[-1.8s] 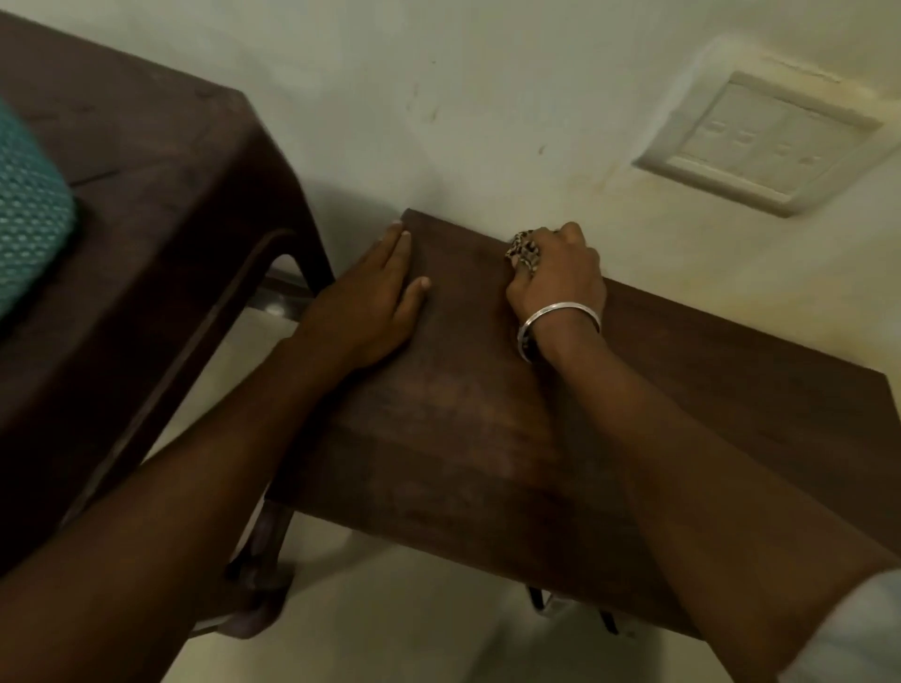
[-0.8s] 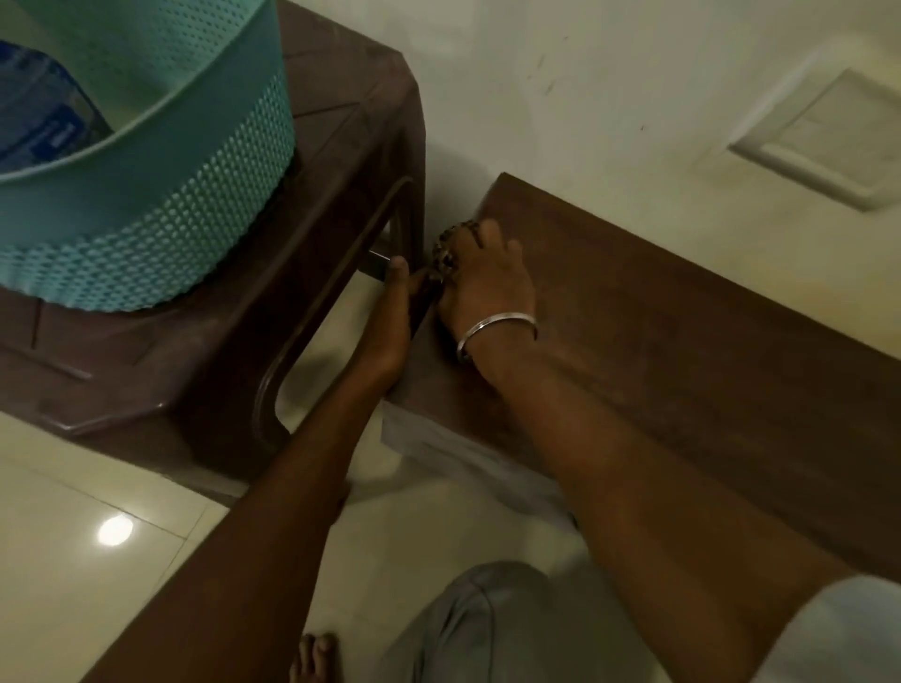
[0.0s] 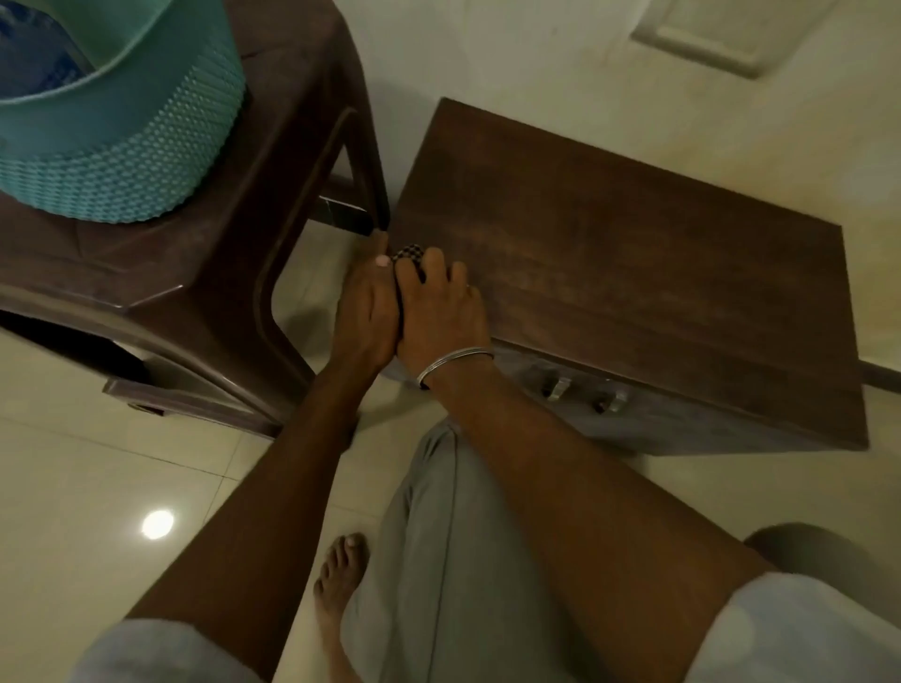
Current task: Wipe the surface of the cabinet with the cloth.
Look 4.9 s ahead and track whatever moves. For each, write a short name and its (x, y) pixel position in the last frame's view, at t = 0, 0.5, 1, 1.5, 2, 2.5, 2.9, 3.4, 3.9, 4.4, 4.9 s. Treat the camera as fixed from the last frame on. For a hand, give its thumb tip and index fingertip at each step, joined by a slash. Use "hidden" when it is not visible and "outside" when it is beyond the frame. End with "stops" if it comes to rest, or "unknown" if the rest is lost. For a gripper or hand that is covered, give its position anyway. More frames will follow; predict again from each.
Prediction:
black and beige checkered cloth: (408, 256) (543, 316) (720, 368) (849, 406) (734, 390) (620, 425) (598, 411) (601, 409) (599, 403) stops
left hand: (381, 259)/(391, 240) (537, 300)/(541, 259) (735, 356)/(719, 312) (826, 417)/(811, 365) (650, 348)/(638, 297) (626, 356)/(616, 303) (611, 321)/(597, 274) (605, 324)/(592, 315) stops
right hand: (403, 307)/(404, 264) (536, 342)/(533, 315) (705, 390)/(704, 367) (833, 430)/(849, 406) (714, 424)/(728, 401) (606, 439)/(618, 429) (590, 423)/(598, 421) (592, 412)/(606, 410) (586, 408)/(596, 419) (582, 405)/(597, 421) (579, 405)/(599, 421)

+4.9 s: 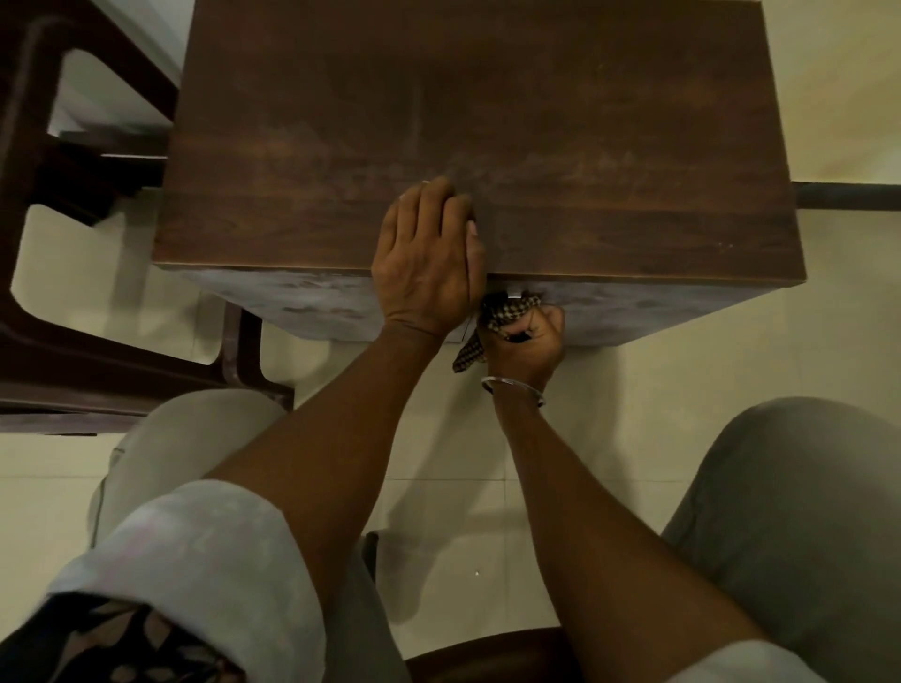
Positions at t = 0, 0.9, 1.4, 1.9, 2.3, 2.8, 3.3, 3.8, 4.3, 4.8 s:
black and beige checkered cloth: (503, 314) (489, 338) (446, 316) (446, 308) (445, 319) (448, 333) (446, 329) (445, 320) (450, 325) (480, 334)
left hand: (463, 222)/(453, 212) (465, 223)/(458, 215) (417, 199)/(410, 205) (424, 204)/(418, 205) (422, 204)/(413, 206) (424, 207)/(418, 208) (423, 206)/(417, 209) stops
right hand: (483, 323)/(503, 336) (460, 345)/(490, 353) (428, 316)/(459, 317) (428, 309)/(467, 299) (423, 320)/(457, 313) (435, 331)/(455, 332) (441, 329)/(458, 321) (437, 316)/(461, 308) (446, 324)/(460, 312) (459, 333)/(492, 330)

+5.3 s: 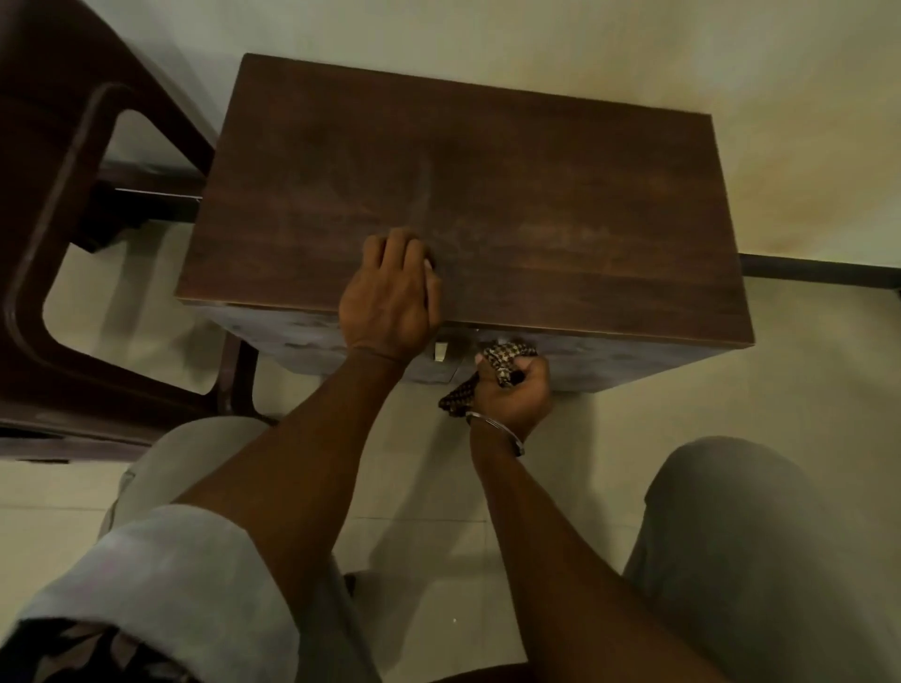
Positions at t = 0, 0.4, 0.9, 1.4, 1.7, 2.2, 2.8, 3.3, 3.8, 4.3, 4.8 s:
black and beige checkered cloth: (498, 362) (497, 365) (498, 360) (498, 360) (491, 374) (494, 365) (442, 360) (440, 365) (441, 363) (440, 362) (442, 380)
right hand: (476, 357)/(504, 364) (476, 358)/(503, 365) (482, 358)/(507, 361) (481, 355)/(506, 359) (485, 369)/(496, 363) (486, 363)/(497, 363) (426, 356)/(438, 355) (423, 358)/(439, 355) (429, 357)/(444, 346) (429, 356)/(443, 351) (430, 374)/(444, 367)

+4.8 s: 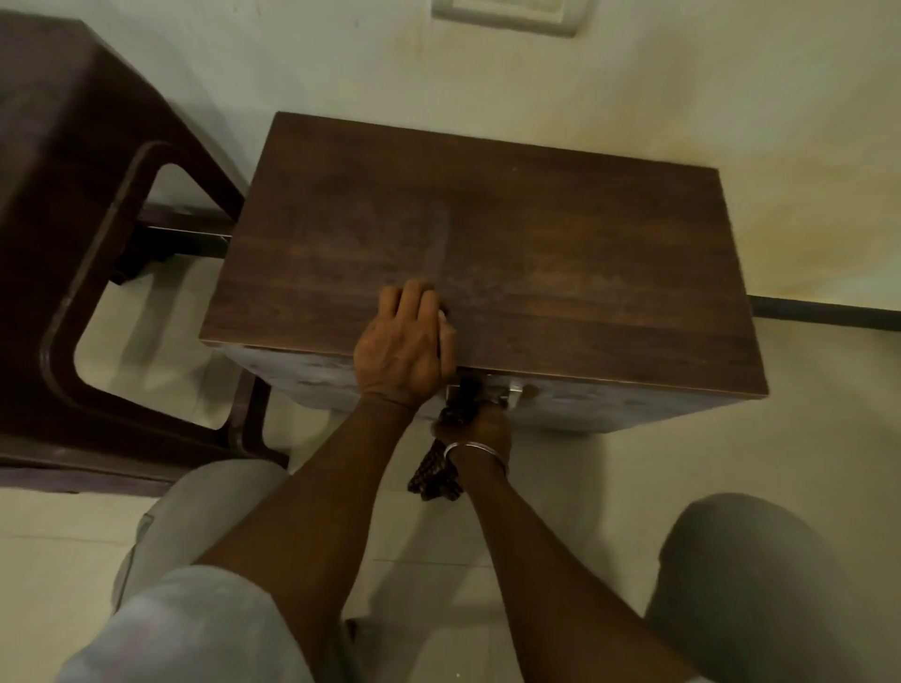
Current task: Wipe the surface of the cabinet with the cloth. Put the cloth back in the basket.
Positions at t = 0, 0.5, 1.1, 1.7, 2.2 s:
black and beige checkered cloth: (453, 423) (521, 429) (579, 247) outside outside
left hand: (439, 311)/(431, 317) (439, 319)/(438, 326) (252, 262)/(265, 275) unknown
right hand: (441, 416)/(455, 409) (498, 400)/(530, 391) (565, 248)/(612, 205) unknown

